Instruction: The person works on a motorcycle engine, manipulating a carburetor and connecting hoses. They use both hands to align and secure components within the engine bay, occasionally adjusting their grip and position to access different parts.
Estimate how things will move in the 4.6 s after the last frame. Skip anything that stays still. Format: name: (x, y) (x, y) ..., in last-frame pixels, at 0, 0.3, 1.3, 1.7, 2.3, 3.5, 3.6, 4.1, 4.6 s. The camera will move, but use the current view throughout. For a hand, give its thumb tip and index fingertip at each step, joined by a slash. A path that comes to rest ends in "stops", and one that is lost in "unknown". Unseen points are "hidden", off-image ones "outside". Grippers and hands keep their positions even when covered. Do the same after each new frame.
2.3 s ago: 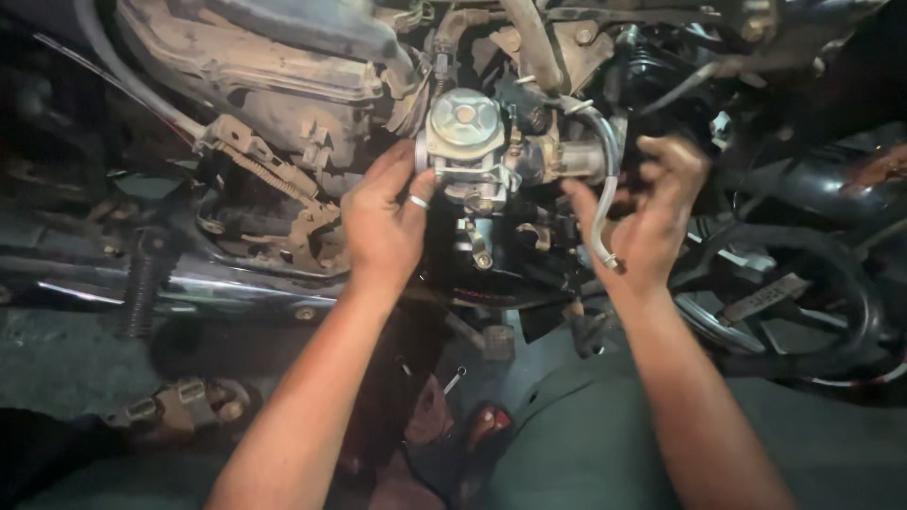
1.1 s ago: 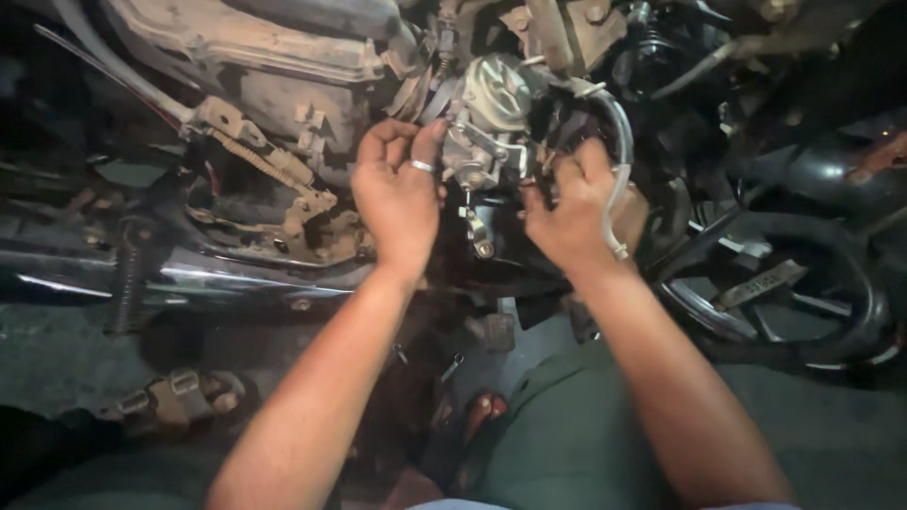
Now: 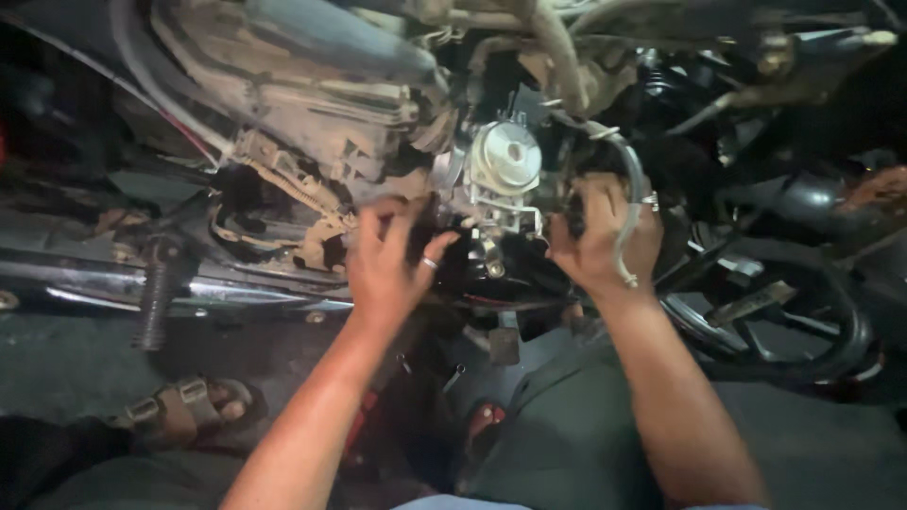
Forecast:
silver metal carburetor: (502, 178) (489, 169) (488, 175) (484, 156) (461, 146) (373, 122) (354, 124) (411, 113) (404, 116)
left hand: (460, 238)/(424, 187) (446, 222)/(416, 170) (481, 210)/(432, 148) (479, 179)/(436, 129) (464, 171)/(411, 107) (375, 150)/(348, 105) (349, 143)/(340, 105) (415, 140)/(374, 137) (403, 143)/(382, 166)
right hand: (558, 214)/(580, 182) (546, 206)/(573, 183) (481, 77)/(459, 51) (481, 63)/(479, 26) (450, 37)/(446, 11) (344, 24)/outside (337, 24)/outside (405, 44)/(385, 21) (411, 41)/(380, 25)

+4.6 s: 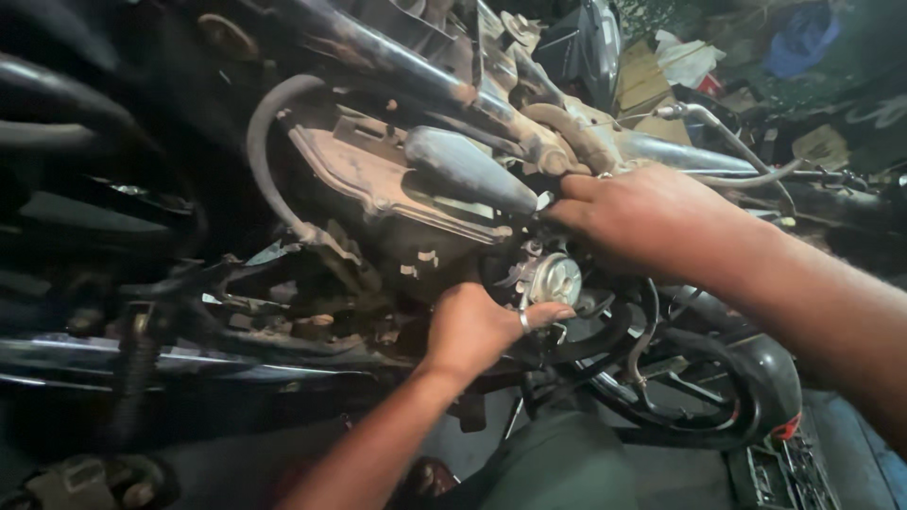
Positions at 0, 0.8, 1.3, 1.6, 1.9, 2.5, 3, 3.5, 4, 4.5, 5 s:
silver metal carburetor: (546, 282) (543, 283) (544, 288) (534, 285) (534, 277) (542, 285) (546, 275) (538, 276) (536, 274) (525, 258) (520, 256)
left hand: (563, 317)/(498, 312) (559, 314)/(497, 288) (556, 324)/(480, 273) (551, 317)/(506, 273) (550, 311)/(507, 248) (555, 303)/(486, 246) (548, 316)/(482, 262) (537, 310)/(471, 241) (539, 306)/(477, 231) (525, 281)/(492, 230) (525, 283)/(479, 221)
right hand: (599, 244)/(564, 219) (591, 252)/(539, 222) (593, 255)/(560, 237) (581, 240)/(539, 219) (566, 235)/(539, 218) (603, 247)/(600, 240) (586, 247)/(538, 216) (583, 237)/(529, 216) (592, 229)/(536, 207) (588, 230)/(538, 198) (574, 235)/(541, 204)

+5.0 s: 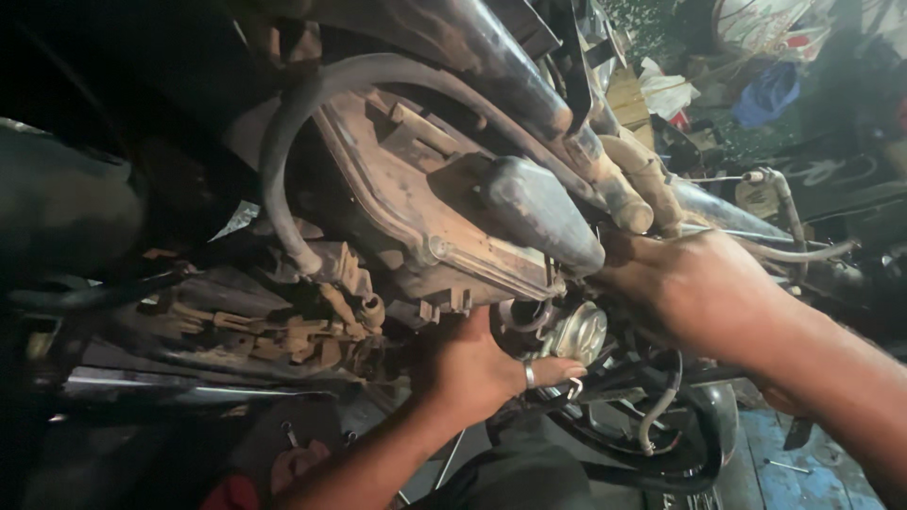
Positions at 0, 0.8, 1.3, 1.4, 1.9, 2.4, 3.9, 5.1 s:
silver metal carburetor: (572, 334) (571, 328) (592, 360) (598, 367) (640, 389) (591, 375) (683, 482) (668, 446)
left hand: (576, 372)/(521, 278) (578, 367)/(503, 279) (600, 397)/(514, 304) (606, 408)/(525, 325) (639, 426)/(582, 347) (855, 489)/(859, 478) outside/(615, 467) (704, 471)/(656, 438)
right hand: (631, 312)/(595, 268) (614, 301)/(579, 269) (648, 338)/(598, 288) (657, 344)/(618, 303) (753, 475)/(745, 474) (576, 434)/(577, 391) outside (703, 425)/(696, 392)

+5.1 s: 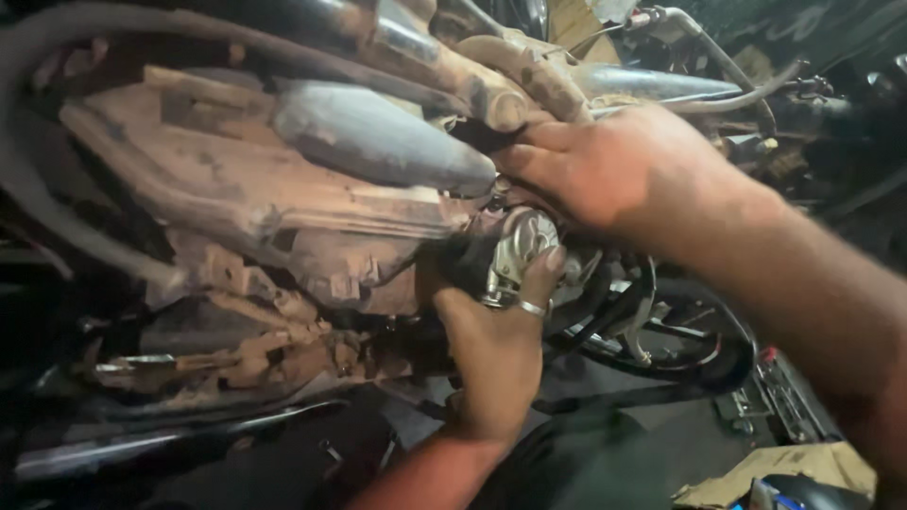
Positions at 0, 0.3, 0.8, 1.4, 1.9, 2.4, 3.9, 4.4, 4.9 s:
silver metal carburetor: (519, 251) (511, 257) (516, 251) (530, 239) (523, 231) (528, 232) (492, 245) (492, 240) (497, 232)
left hand: (553, 257)/(515, 253) (539, 264)/(451, 216) (549, 277)/(455, 234) (564, 255)/(475, 217) (554, 250)/(466, 208) (565, 245)/(467, 209) (520, 268)/(433, 229) (525, 264)/(421, 211) (529, 255)/(446, 217)
right hand: (526, 200)/(510, 166) (565, 199)/(503, 178) (577, 194)/(500, 183) (569, 179)/(524, 174) (561, 174)/(515, 174) (559, 172)/(515, 179) (512, 175)/(465, 187) (512, 171)/(451, 170) (520, 172)/(474, 182)

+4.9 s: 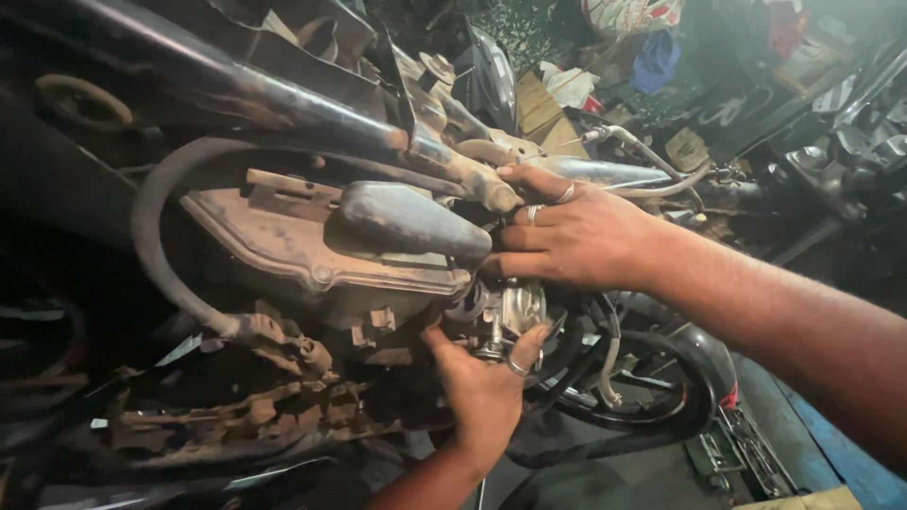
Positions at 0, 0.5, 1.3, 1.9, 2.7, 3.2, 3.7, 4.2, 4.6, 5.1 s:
right hand: (533, 260)/(495, 268) (532, 257)/(497, 260) (539, 248)/(501, 246) (536, 243)/(501, 253) (540, 248)/(497, 247) (537, 243)/(499, 248) (538, 240)/(505, 248) (534, 243)/(511, 241) (538, 246)/(500, 254) (546, 248)/(503, 251)

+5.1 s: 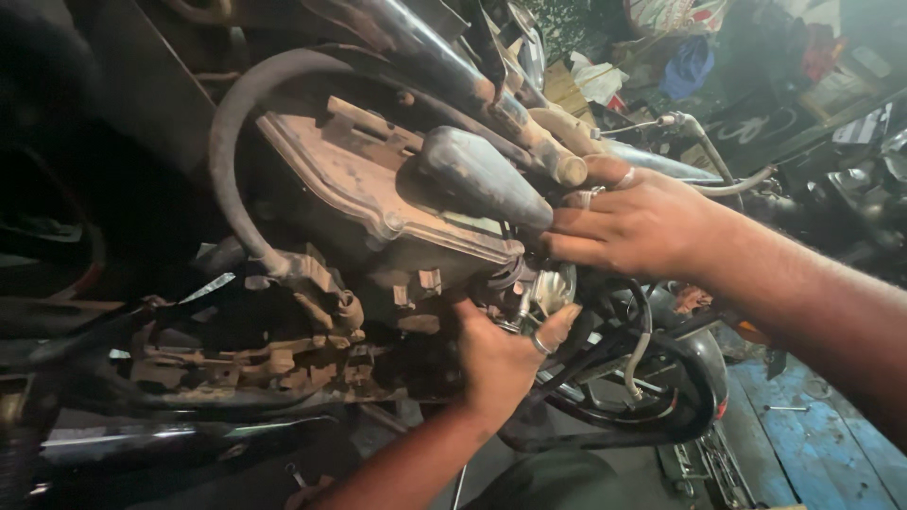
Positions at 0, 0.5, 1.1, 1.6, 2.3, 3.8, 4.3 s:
silver metal carburetor: (544, 293) (541, 288) (547, 281) (546, 274) stops
left hand: (571, 309)/(498, 267) (567, 315)/(486, 263) (573, 303)/(502, 260) (571, 298)/(494, 257) (576, 297)/(500, 267) (578, 301)/(471, 264) (575, 298)/(472, 256)
right hand: (591, 245)/(549, 242) (585, 245)/(560, 225) (586, 235)/(559, 226) (584, 240)/(552, 226) (588, 230)/(568, 222) (588, 228)/(555, 222) (584, 224)/(558, 219)

